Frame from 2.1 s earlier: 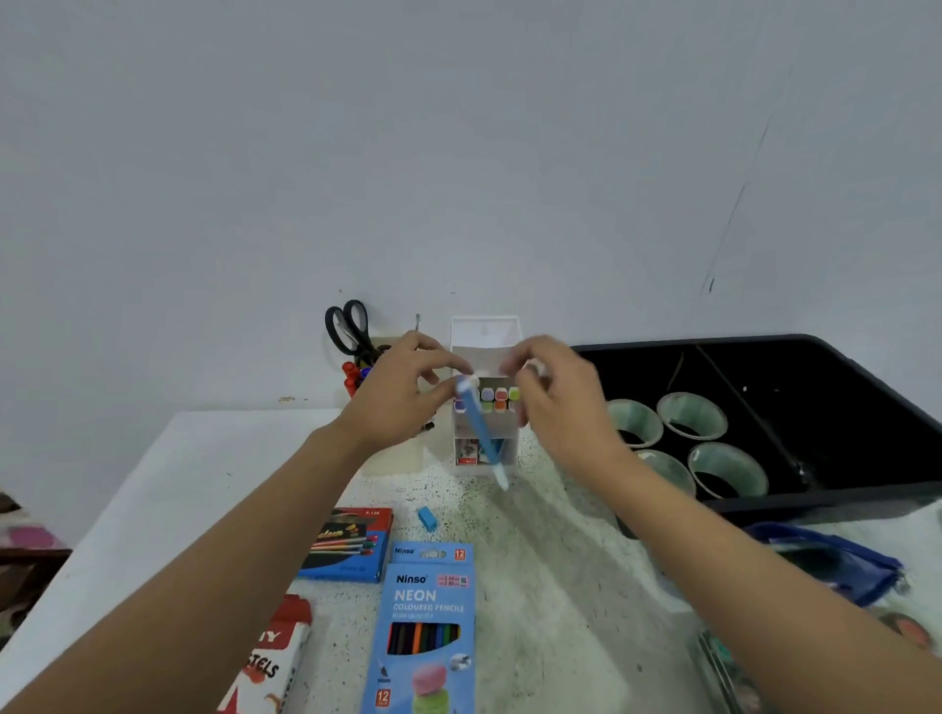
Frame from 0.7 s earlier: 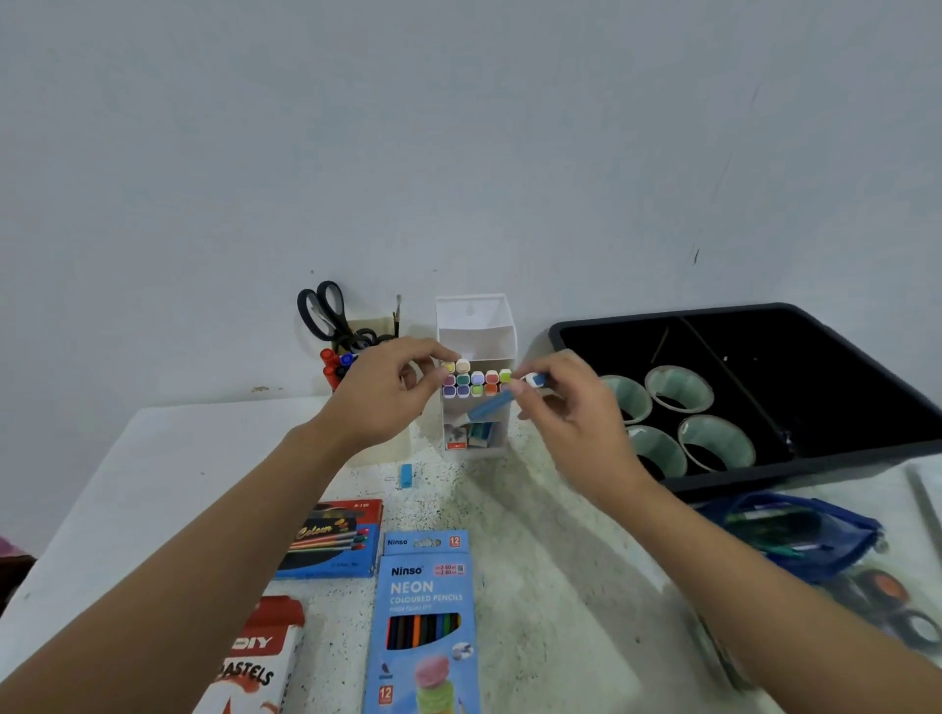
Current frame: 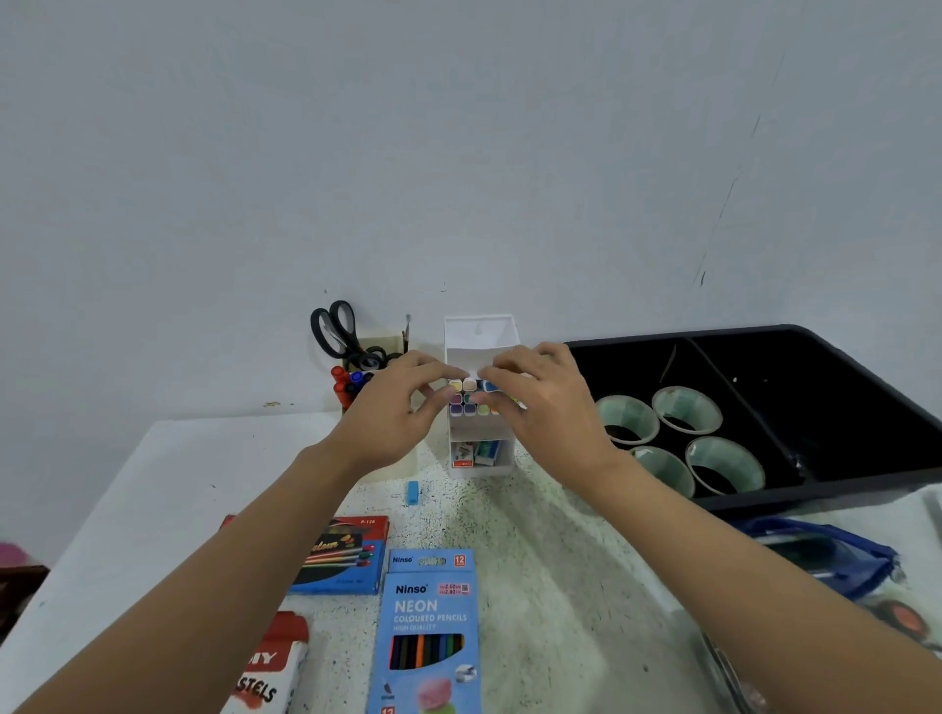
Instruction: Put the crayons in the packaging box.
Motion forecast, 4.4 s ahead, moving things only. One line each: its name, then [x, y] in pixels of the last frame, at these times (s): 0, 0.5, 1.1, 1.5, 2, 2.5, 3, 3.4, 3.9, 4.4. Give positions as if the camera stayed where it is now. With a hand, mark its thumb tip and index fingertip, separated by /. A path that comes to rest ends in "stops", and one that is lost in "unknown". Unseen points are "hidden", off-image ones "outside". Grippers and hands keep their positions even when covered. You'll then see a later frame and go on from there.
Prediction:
small blue eraser: [412, 492] [412, 492] [412, 492] [421, 507] [539, 500] outside hidden hidden hidden hidden
blue zippered pencil case: [817, 556] [817, 556] [817, 556] [817, 556] [817, 556] [817, 556] [823, 555] [784, 546] [806, 545] [804, 550]
left hand: [454, 387]/[468, 375] [455, 387]/[466, 375] [423, 416]/[429, 405] [428, 501]/[420, 479] [498, 512]/[509, 509] [793, 583]/[802, 573] [889, 572]/[868, 570] [933, 551]/[891, 547] [888, 526]/[897, 534] [810, 517]/[807, 541]
right hand: [479, 385]/[487, 378] [471, 387]/[489, 393] [498, 409]/[480, 384] [514, 456]/[507, 445] [633, 467]/[630, 477] [810, 493]/[800, 497] [928, 575]/[864, 538] [883, 549]/[864, 530] [873, 536]/[864, 536] [847, 524]/[834, 514]

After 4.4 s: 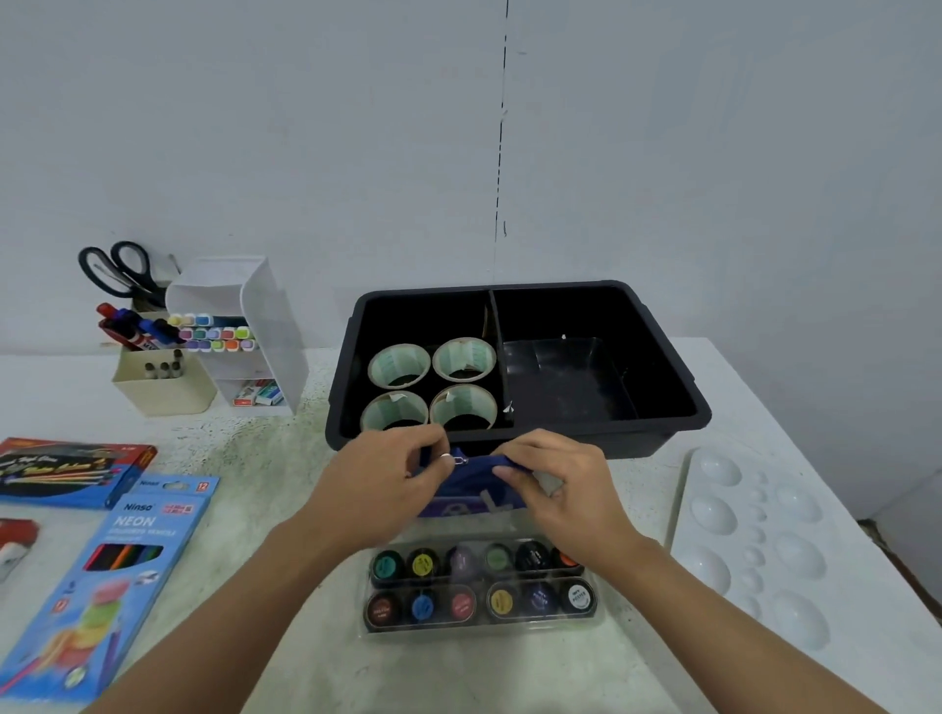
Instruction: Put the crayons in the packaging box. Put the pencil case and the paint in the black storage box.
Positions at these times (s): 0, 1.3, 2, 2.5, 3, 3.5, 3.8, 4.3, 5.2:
blue zippered pencil case: [468, 486] [448, 505] [436, 497] stops
light blue neon coloured pencil box: [115, 581] [115, 581] [115, 581] [101, 586] [130, 595] [116, 588] stops
red and blue watercolour pencil box: [66, 471] [66, 471] [66, 471] [66, 471] [66, 471] [66, 471] [85, 472] [116, 494] [131, 502]
left hand: [451, 451]/[433, 472] [342, 466]/[341, 486] [249, 473]/[252, 481] [135, 535]/[142, 506] [124, 524]/[142, 506] [5, 517]/[22, 485] [63, 492]/[89, 449] [90, 523]/[131, 469] [64, 437]/[56, 420]
right hand: [501, 462]/[492, 452] [527, 491]/[531, 474] [349, 500]/[347, 490] [217, 510]/[229, 508] [156, 560]/[184, 497] [105, 515]/[149, 482] [98, 512]/[161, 444] [134, 540]/[207, 472] [70, 520]/[104, 491]

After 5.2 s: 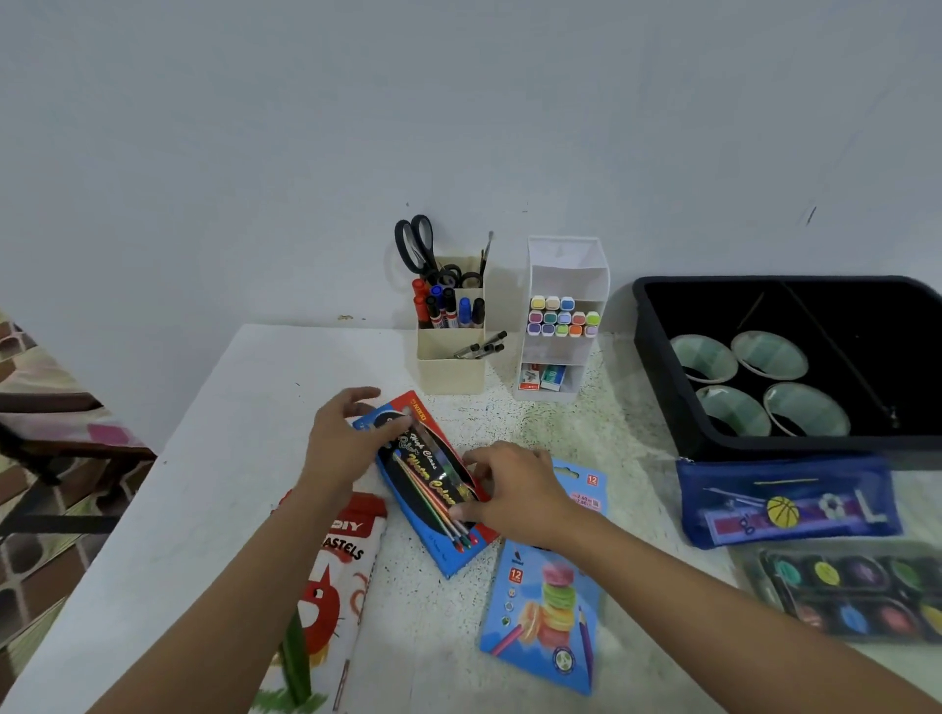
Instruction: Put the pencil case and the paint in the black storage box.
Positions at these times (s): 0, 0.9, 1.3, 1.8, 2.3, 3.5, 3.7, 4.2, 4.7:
light blue neon coloured pencil box: [548, 571] [548, 571] [504, 594] [545, 555] [563, 547] [890, 396] [895, 391] [856, 420] [863, 421]
red and blue watercolour pencil box: [430, 480] [531, 557] [553, 565] [582, 522] [602, 513] outside outside [911, 386] [916, 383]
left hand: [412, 415]/[382, 397] [552, 472]/[514, 465] [554, 521]/[547, 470] [572, 493]/[552, 451] [584, 487]/[550, 421] [927, 332]/[881, 276] [935, 338]/[899, 291] [875, 384]/[876, 364] [868, 387]/[878, 383]
right hand: [444, 501]/[454, 472] [534, 547]/[576, 530] [555, 557]/[583, 515] [580, 512]/[582, 466] [600, 495]/[623, 447] outside outside [928, 379]/[908, 340] [940, 381]/[929, 389]

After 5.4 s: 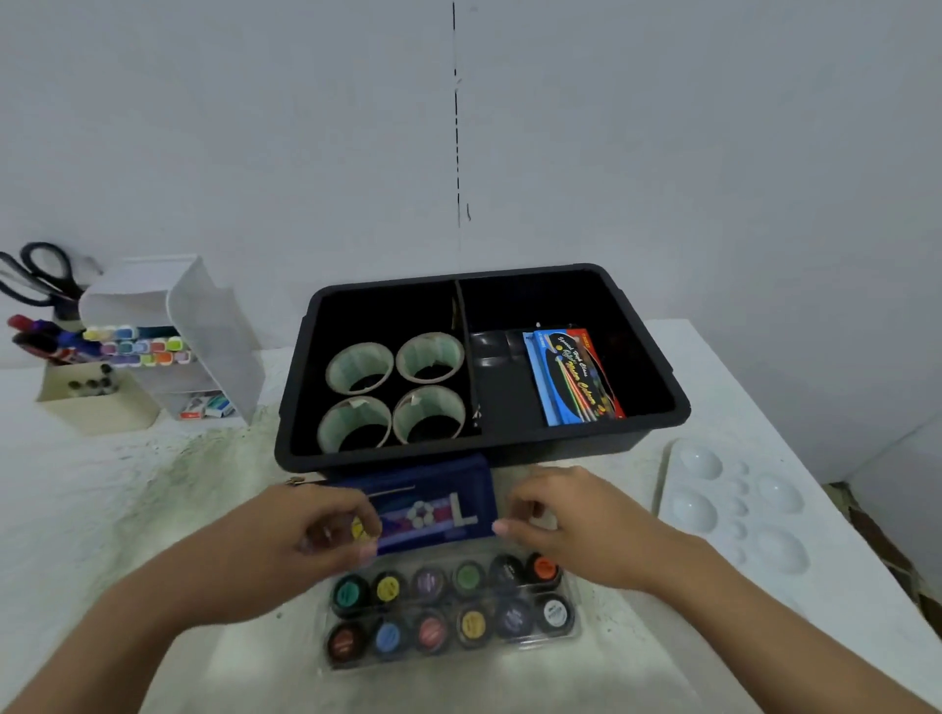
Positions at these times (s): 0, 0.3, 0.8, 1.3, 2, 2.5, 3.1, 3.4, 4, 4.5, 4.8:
clear case of paint pots: [450, 605] [441, 612] [438, 607] [524, 381] [534, 349] [509, 363] [506, 371] [503, 370] [506, 375] [492, 376] [492, 376]
left hand: [377, 548]/[378, 541] [332, 643]/[352, 576] [350, 702]/[352, 568] [429, 393]/[428, 292] [510, 326]/[513, 319] [499, 363]/[490, 370] [492, 398]/[476, 412] [490, 395]/[501, 399] [488, 388]/[472, 336] [410, 364]/[407, 381] [214, 399]/[209, 426]
right hand: [493, 519]/[521, 529] [507, 551]/[548, 576] [502, 677]/[525, 538] [563, 461]/[584, 378] [511, 355]/[557, 348] [511, 392]/[524, 401] [523, 392]/[536, 413] [525, 393]/[531, 409] [551, 402]/[561, 381] [459, 365]/[465, 379] [263, 410]/[278, 427]

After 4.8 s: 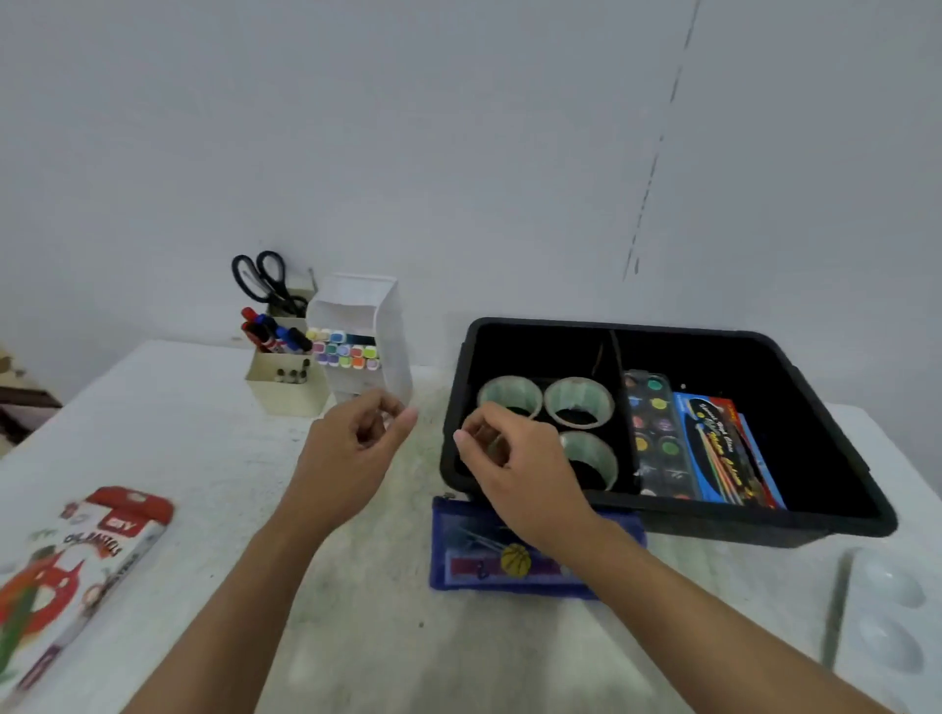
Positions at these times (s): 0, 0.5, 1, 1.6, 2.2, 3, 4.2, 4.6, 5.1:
blue zippered pencil case: [527, 551] [527, 551] [527, 551] [527, 551] [527, 551] [527, 551] [536, 549] [713, 465] [811, 399]
red and white oil pastels box: [62, 581] [62, 581] [116, 567] [416, 459] [720, 369] [694, 443] [704, 443] stops
left hand: [414, 411]/[405, 434] [65, 504]/[45, 499] [118, 521]/[88, 527] [386, 408]/[358, 410] [670, 342]/[662, 321] [671, 446]/[680, 446] [439, 482]/[448, 456] [636, 351]/[648, 328] [814, 359]/[804, 398]
right hand: [457, 429]/[467, 447] [167, 518]/[193, 503] [141, 526]/[155, 503] [456, 412]/[446, 378] [741, 359]/[736, 328] [685, 447]/[690, 429] [600, 576]/[607, 564] [765, 480]/[807, 497] [826, 402]/[850, 405]

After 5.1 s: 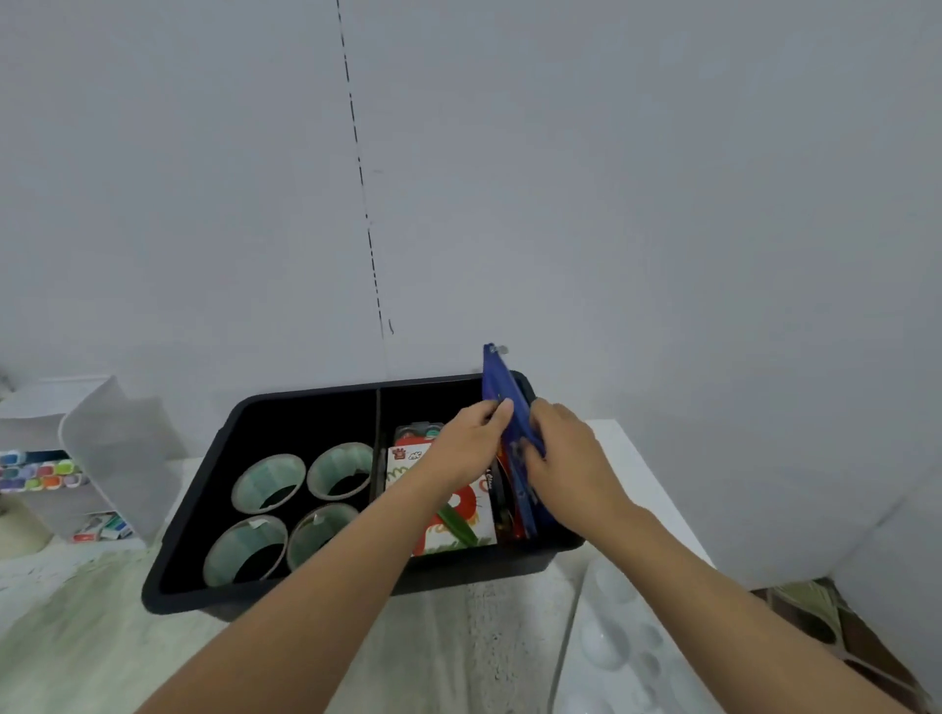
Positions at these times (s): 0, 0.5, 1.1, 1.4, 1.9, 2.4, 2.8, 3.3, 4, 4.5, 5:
blue zippered pencil case: [514, 434] [517, 450] [510, 465] stops
white paint palette: [633, 648] [633, 648] [633, 648] [633, 648] [598, 711] [505, 630] [430, 379] [458, 329] [448, 386] [443, 392] [436, 392]
left hand: [513, 398]/[519, 431] [503, 440]/[496, 424] [516, 465]/[507, 460] [545, 536]/[544, 554] [545, 665]/[534, 637] [439, 613]/[452, 586] [377, 342]/[385, 335] [416, 362]/[408, 373] [445, 420]/[422, 439] [394, 369]/[392, 380] [365, 390]/[365, 365]
right hand: [522, 435]/[531, 436] [519, 495]/[526, 500] [564, 473]/[567, 478] [596, 552]/[620, 528] [535, 668]/[551, 572] [479, 547]/[480, 502] [472, 323]/[473, 307] [486, 315]/[487, 310] [444, 386]/[422, 358] [433, 383]/[414, 363] [431, 401]/[420, 362]

